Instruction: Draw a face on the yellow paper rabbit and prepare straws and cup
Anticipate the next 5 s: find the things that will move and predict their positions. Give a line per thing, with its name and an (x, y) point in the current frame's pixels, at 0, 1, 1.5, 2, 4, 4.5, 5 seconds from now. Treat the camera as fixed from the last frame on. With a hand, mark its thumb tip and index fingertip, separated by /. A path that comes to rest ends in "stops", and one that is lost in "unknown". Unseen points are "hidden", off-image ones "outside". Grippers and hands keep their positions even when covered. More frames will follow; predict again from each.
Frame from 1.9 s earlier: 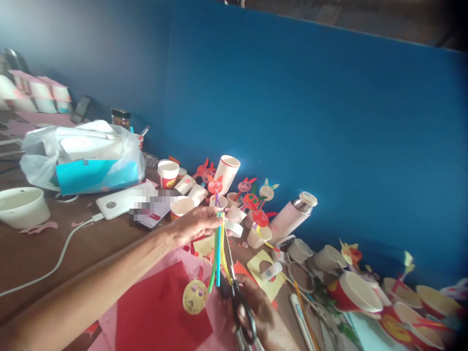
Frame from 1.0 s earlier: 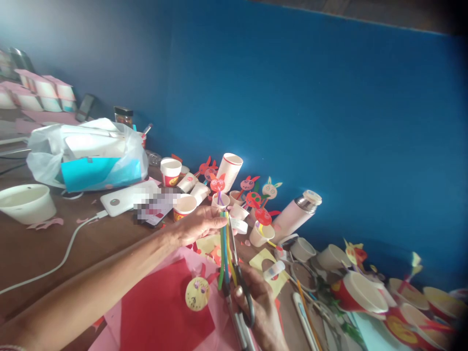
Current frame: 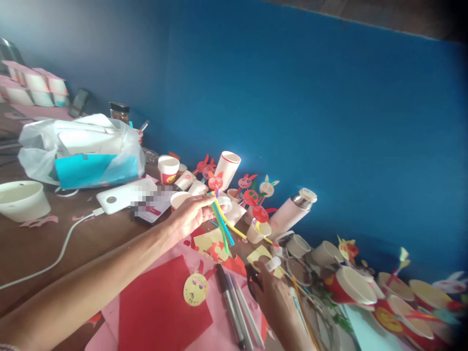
black-handled scissors: (251, 274) (243, 289) stops
bunch of colored straws: (223, 223) (232, 249) (230, 258) (239, 256) (250, 257) (243, 252) (231, 255)
small roll of tape: (223, 205) (238, 223) (239, 231) (237, 232) hidden (218, 256) hidden
left hand: (217, 198)/(217, 198) (238, 226)/(239, 220) (238, 233)/(234, 236) (240, 226)/(241, 228) (210, 245)/(210, 244) (231, 234)/(226, 242) (237, 241)/(233, 243)
right hand: (258, 282)/(251, 265) (237, 247)/(232, 256) (231, 253)/(231, 270) (239, 252)/(235, 265) (251, 252)/(247, 254) (243, 249)/(239, 253) (232, 248)/(229, 252)

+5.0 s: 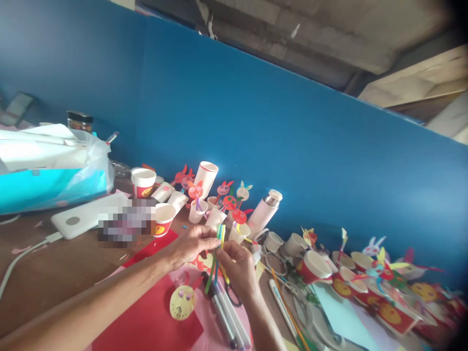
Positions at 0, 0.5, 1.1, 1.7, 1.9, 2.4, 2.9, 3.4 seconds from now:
bunch of colored straws: (217, 256) (213, 256) (213, 257) (221, 248) (222, 250) (227, 252) (227, 252) (232, 252)
left hand: (222, 242)/(218, 246) (223, 242)/(217, 246) (225, 245)/(217, 250) (224, 256)/(215, 257) (222, 258)/(216, 260) (220, 264)/(213, 272) (223, 263)/(214, 270) (226, 259)/(221, 263)
right hand: (217, 249)/(215, 255) (214, 251)/(213, 257) (215, 254)/(214, 261) (222, 244)/(219, 247) (222, 245)/(221, 252) (225, 247)/(227, 258) (225, 250)/(223, 257) (231, 250)/(233, 260)

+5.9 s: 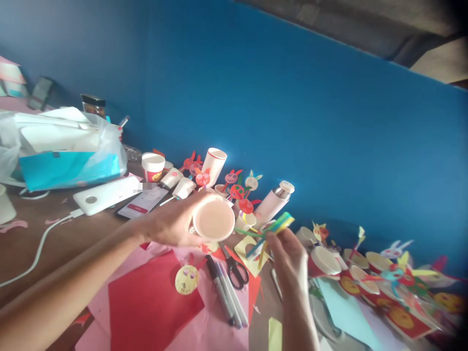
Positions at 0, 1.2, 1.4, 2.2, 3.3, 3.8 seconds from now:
black-handled scissors: (233, 266) (233, 266) (233, 266) (233, 266) (216, 240) (219, 240)
bunch of colored straws: (269, 235) (218, 239) stops
red and white paper cup: (212, 219) (180, 226) (180, 228) (176, 233) (185, 247) (191, 237)
left hand: (208, 240)/(222, 202) (185, 237)/(177, 201) (186, 241)/(180, 201) (180, 249)/(182, 211) (186, 265)/(192, 219) (173, 225)/(188, 218)
right hand: (266, 230)/(262, 234) (236, 237)/(228, 230) (244, 239)/(239, 240) (238, 273)/(235, 265) (200, 249)/(205, 241) (201, 246)/(205, 242)

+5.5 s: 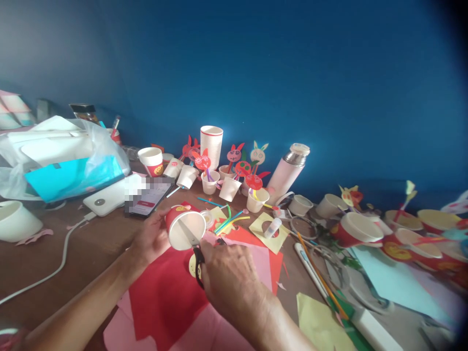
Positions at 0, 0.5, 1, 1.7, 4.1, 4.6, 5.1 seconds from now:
black-handled scissors: (197, 252) (197, 250) (194, 248) (189, 249) (206, 220) (207, 230) (213, 222)
red and white paper cup: hidden (185, 227) (185, 228) (185, 225) (152, 215) (175, 243) (189, 226)
right hand: (212, 264)/(205, 255) (212, 265)/(206, 257) (212, 268)/(202, 253) (199, 264)/(188, 264) (203, 232)/(209, 216) (198, 232)/(205, 216) (206, 226)/(211, 212)

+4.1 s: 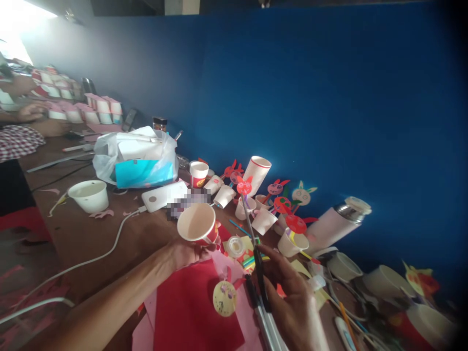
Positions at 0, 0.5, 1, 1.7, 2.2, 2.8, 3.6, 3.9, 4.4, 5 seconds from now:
black-handled scissors: (256, 252) (252, 261) (258, 254) (258, 248) (263, 245) (261, 243) (225, 268) (226, 268) (225, 268) (228, 273)
red and white paper cup: (199, 226) (217, 263) (231, 249) (238, 249) (238, 246) (243, 255) (211, 215) (212, 219) (211, 218) (203, 211)
left hand: (213, 226)/(218, 233) (223, 228)/(223, 249) (211, 219)/(216, 220) (232, 268)/(237, 267) (224, 257)/(232, 265) (228, 265)/(236, 269) (204, 215)/(204, 219) (207, 219)/(209, 218) (207, 219)/(207, 218) (201, 220)/(209, 221)
right hand: (256, 265)/(256, 247) (244, 261)/(249, 244) (252, 257)/(255, 243) (256, 258)/(259, 242) (258, 251)/(264, 237) (257, 255)/(260, 238) (225, 285)/(224, 269) (223, 286)/(226, 269) (221, 287)/(225, 269) (221, 283)/(222, 266)

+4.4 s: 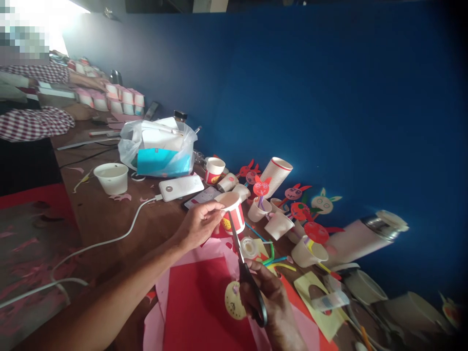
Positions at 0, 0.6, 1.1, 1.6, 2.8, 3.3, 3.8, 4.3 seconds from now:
black-handled scissors: (244, 267) (245, 273) (245, 276) (240, 270) (237, 269) (264, 265) (261, 259) (253, 265)
red and white paper cup: (231, 213) (224, 205) (225, 206) (226, 208) (227, 210) (253, 207) (247, 207) (248, 209)
left hand: (229, 213)/(227, 213) (221, 214)/(229, 216) (222, 215)/(229, 219) (223, 217)/(228, 222) (224, 218)/(228, 223) (248, 212)/(251, 218) (242, 213)/(246, 218) (243, 215)/(247, 220)
right hand: (241, 286)/(241, 268) (239, 282)/(238, 264) (239, 283)/(236, 271) (243, 289)/(239, 266) (237, 285)/(235, 267) (259, 265)/(255, 255) (258, 260)/(252, 266) (254, 271)/(248, 263)

